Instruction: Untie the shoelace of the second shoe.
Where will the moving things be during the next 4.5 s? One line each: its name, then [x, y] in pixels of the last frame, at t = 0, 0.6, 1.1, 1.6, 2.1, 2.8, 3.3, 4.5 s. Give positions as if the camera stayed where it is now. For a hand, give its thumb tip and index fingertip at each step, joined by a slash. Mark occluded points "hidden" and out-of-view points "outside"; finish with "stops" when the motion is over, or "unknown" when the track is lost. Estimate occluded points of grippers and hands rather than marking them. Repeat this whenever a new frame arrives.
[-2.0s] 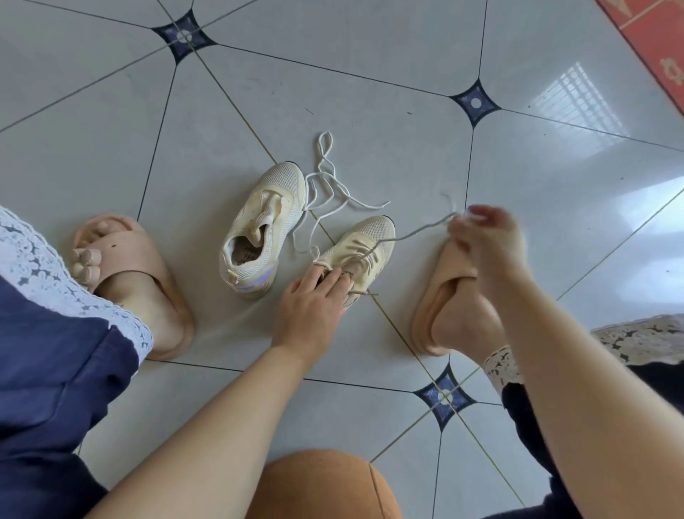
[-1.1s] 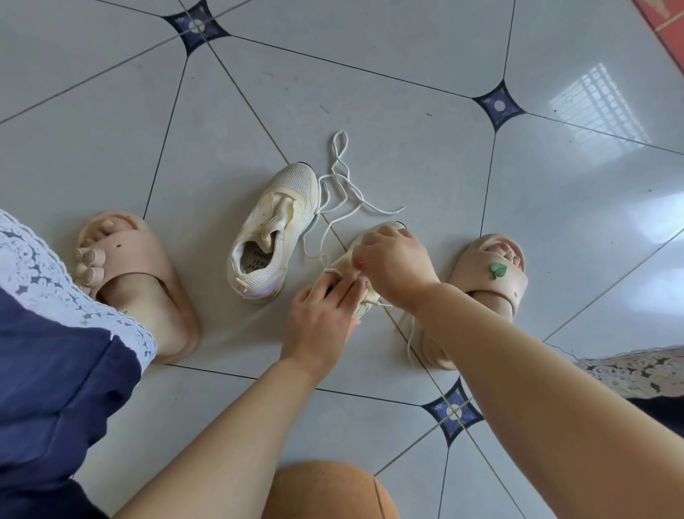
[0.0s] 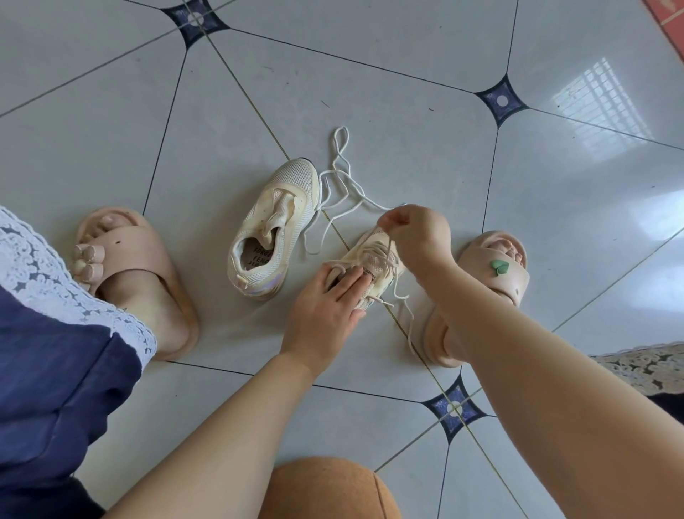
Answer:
white shoelace: [385, 255] [381, 265] [391, 257] [383, 249] [383, 234] [378, 238] [396, 238] [395, 237]
left hand: [359, 314]/[361, 278] [357, 312]/[365, 277] [359, 308]/[363, 275] [360, 308]/[366, 272] [356, 304]/[356, 264] [363, 282]/[366, 253] [360, 288]/[365, 260] [369, 279]/[367, 256]
right hand: [382, 220]/[377, 227] [381, 232]/[364, 235] [417, 214]/[405, 206] [380, 205]/[370, 206] [418, 170]/[413, 180] [385, 251]/[381, 259] [412, 215]/[414, 213] [391, 256]/[390, 257]

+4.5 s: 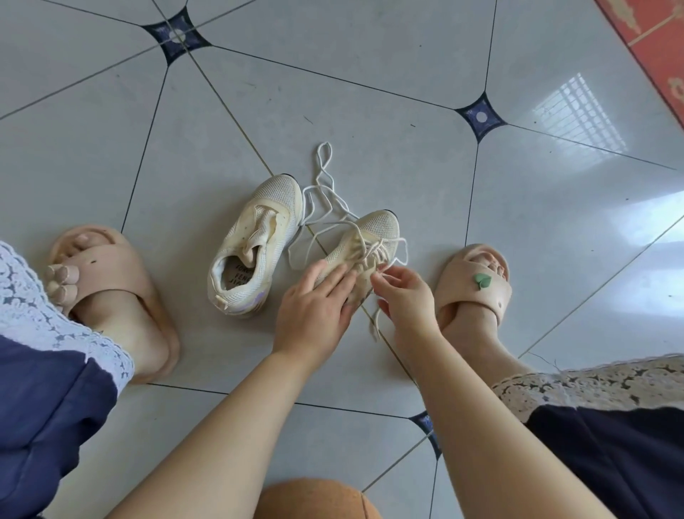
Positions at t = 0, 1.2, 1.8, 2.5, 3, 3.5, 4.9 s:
white shoelace: [378, 253] [420, 224] [438, 222] [386, 257] [381, 234] [384, 258] [372, 247]
right hand: [374, 272]/[373, 273] [360, 243]/[349, 248] [355, 245]/[341, 229] [385, 228]/[388, 196] [426, 171]/[426, 163] [440, 167]/[434, 166] [383, 243]/[386, 247]

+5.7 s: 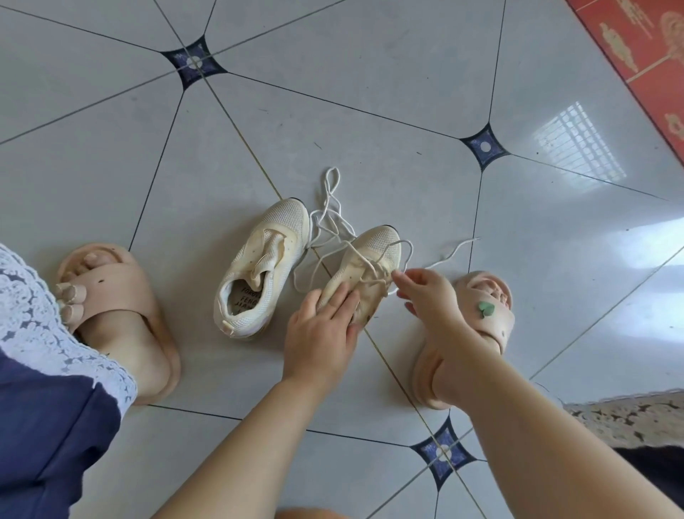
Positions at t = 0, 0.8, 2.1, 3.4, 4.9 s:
white shoelace: [383, 276] [380, 268] [431, 241] [401, 243] [412, 231]
right hand: [392, 270]/[394, 279] [381, 282]/[385, 287] [369, 258]/[357, 260] [418, 209]/[415, 221] [476, 125]/[478, 127]

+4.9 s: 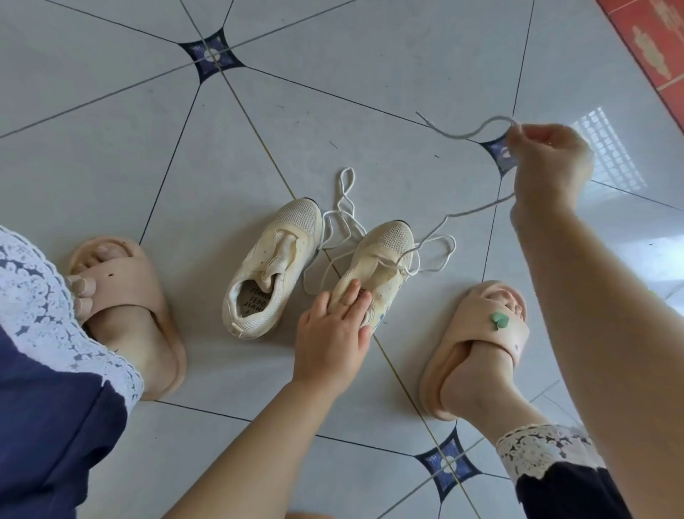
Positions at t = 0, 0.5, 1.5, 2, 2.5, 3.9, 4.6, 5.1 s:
white shoelace: [427, 240] [404, 260] [407, 240] [420, 239] [405, 195] [421, 220] [414, 250] [420, 270]
left hand: [360, 329]/[361, 297] [364, 323]/[365, 290] [359, 331]/[361, 297] [362, 331]/[364, 299] [361, 332]/[363, 299] [362, 325]/[362, 293] [364, 314]/[365, 284] [364, 316]/[363, 285]
right hand: [502, 133]/[504, 134] [404, 266]/[401, 268] [414, 238]/[409, 223] [467, 194]/[466, 186] [386, 245]/[378, 250] [449, 168]/[449, 162] [470, 223]/[463, 224] [466, 288]/[466, 288]

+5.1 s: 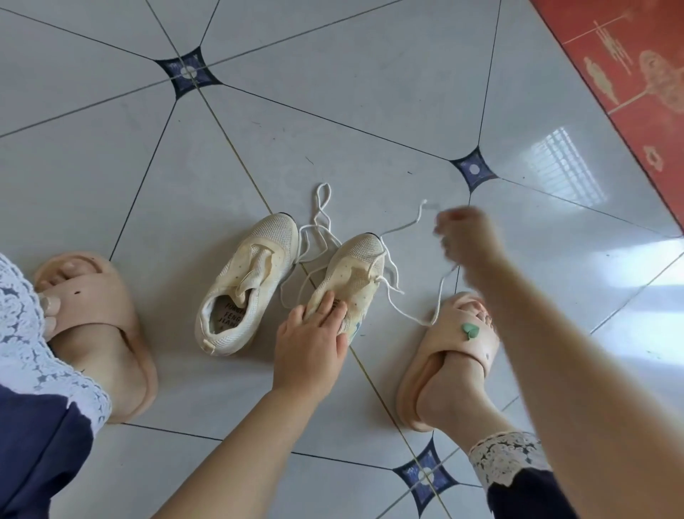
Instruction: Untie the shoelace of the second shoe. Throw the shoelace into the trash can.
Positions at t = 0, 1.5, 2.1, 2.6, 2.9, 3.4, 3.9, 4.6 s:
white shoelace: [395, 280] [349, 207] [380, 190] [348, 156] [348, 107] hidden hidden outside
white shoelace: [320, 228] [320, 228] [313, 214] [330, 195] [322, 180] hidden hidden outside
left hand: [340, 327]/[339, 297] [339, 313]/[332, 283] [327, 311]/[327, 280] [313, 218]/[277, 161] [375, 212]/[332, 68] unknown
right hand: [439, 298]/[440, 298] [359, 188]/[361, 195] [331, 229]/[326, 230] [344, 170]/[342, 168] [325, 142]/[332, 150] unknown

